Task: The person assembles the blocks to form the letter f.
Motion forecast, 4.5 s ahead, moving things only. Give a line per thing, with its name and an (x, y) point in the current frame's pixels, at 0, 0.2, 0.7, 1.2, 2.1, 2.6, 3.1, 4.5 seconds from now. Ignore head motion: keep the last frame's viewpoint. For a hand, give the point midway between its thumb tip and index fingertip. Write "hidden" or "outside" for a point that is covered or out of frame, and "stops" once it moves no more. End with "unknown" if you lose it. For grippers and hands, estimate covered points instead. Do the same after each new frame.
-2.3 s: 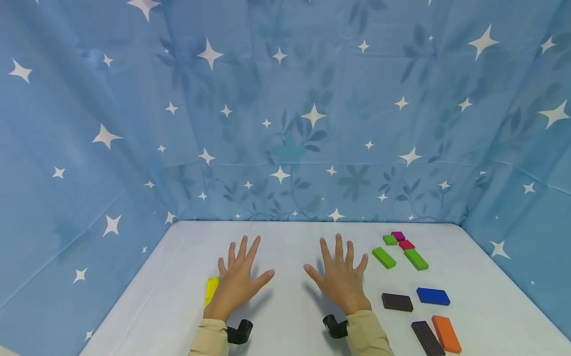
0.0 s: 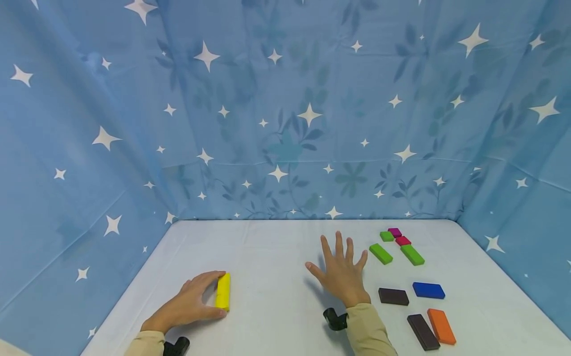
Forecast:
yellow block: (223, 293) (232, 291) (259, 290) (288, 290) (299, 299) stops
left hand: (230, 294) (239, 292) (266, 290) (295, 292) (307, 301) (303, 291) stops
right hand: (320, 252) (322, 251) (332, 248) (338, 248) unknown

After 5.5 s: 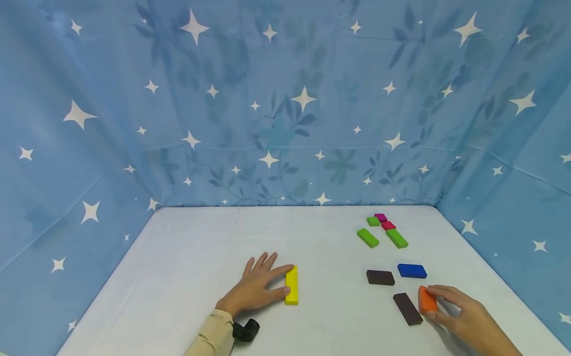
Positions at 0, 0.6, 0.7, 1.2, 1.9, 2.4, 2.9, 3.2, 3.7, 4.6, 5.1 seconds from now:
orange block: (427, 302) (400, 288) (388, 286) (339, 278) (293, 316) stops
right hand: (429, 304) (400, 289) (390, 288) (339, 284) (294, 323) (295, 325) (296, 320) (316, 297) (368, 277) (413, 317) (408, 314)

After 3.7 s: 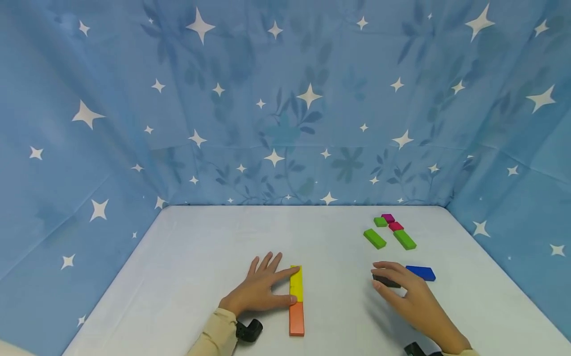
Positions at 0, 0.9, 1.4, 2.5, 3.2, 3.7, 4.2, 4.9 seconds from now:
dark brown block: (415, 312) (415, 312) (414, 312) (375, 279) (334, 251) (310, 242) (302, 251) (295, 254)
right hand: (374, 278) (421, 321) (415, 317) (375, 283) (334, 255) (310, 244) (303, 250) (300, 252)

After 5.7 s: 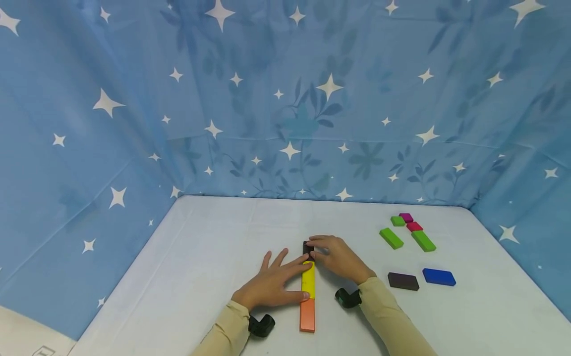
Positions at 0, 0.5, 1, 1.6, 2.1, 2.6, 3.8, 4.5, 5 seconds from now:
dark brown block: (403, 281) (403, 281) (403, 281) (403, 281) (404, 281) (399, 275) (326, 232) (296, 233) (292, 242)
right hand: (314, 250) (333, 238) (358, 234) (401, 267) (408, 284) (404, 278) (331, 235) (299, 235) (297, 245)

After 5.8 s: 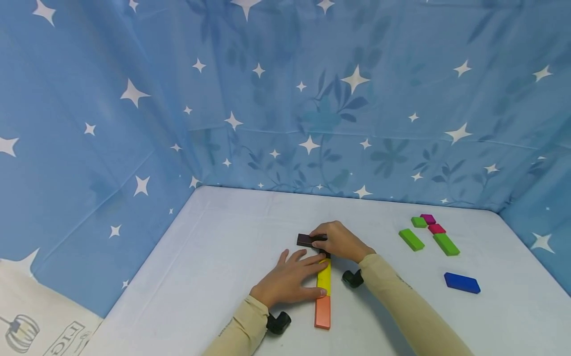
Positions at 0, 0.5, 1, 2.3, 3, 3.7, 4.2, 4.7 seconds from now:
blue block: (461, 283) (461, 283) (461, 283) (461, 283) (463, 286) (446, 277) (421, 263) (397, 248)
right hand: (315, 242) (330, 239) (382, 245) (459, 278) (472, 289) (455, 281) (428, 266) (404, 251)

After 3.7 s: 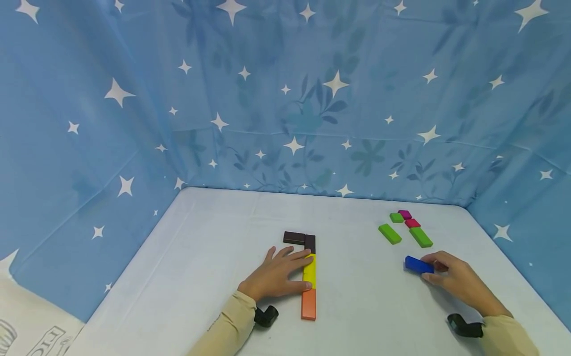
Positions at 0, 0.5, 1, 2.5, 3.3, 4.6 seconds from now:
blue block: (419, 265) (397, 252) (376, 240) (331, 239) stops
right hand: (429, 269) (405, 257) (383, 244) (337, 243) (333, 244) (332, 239)

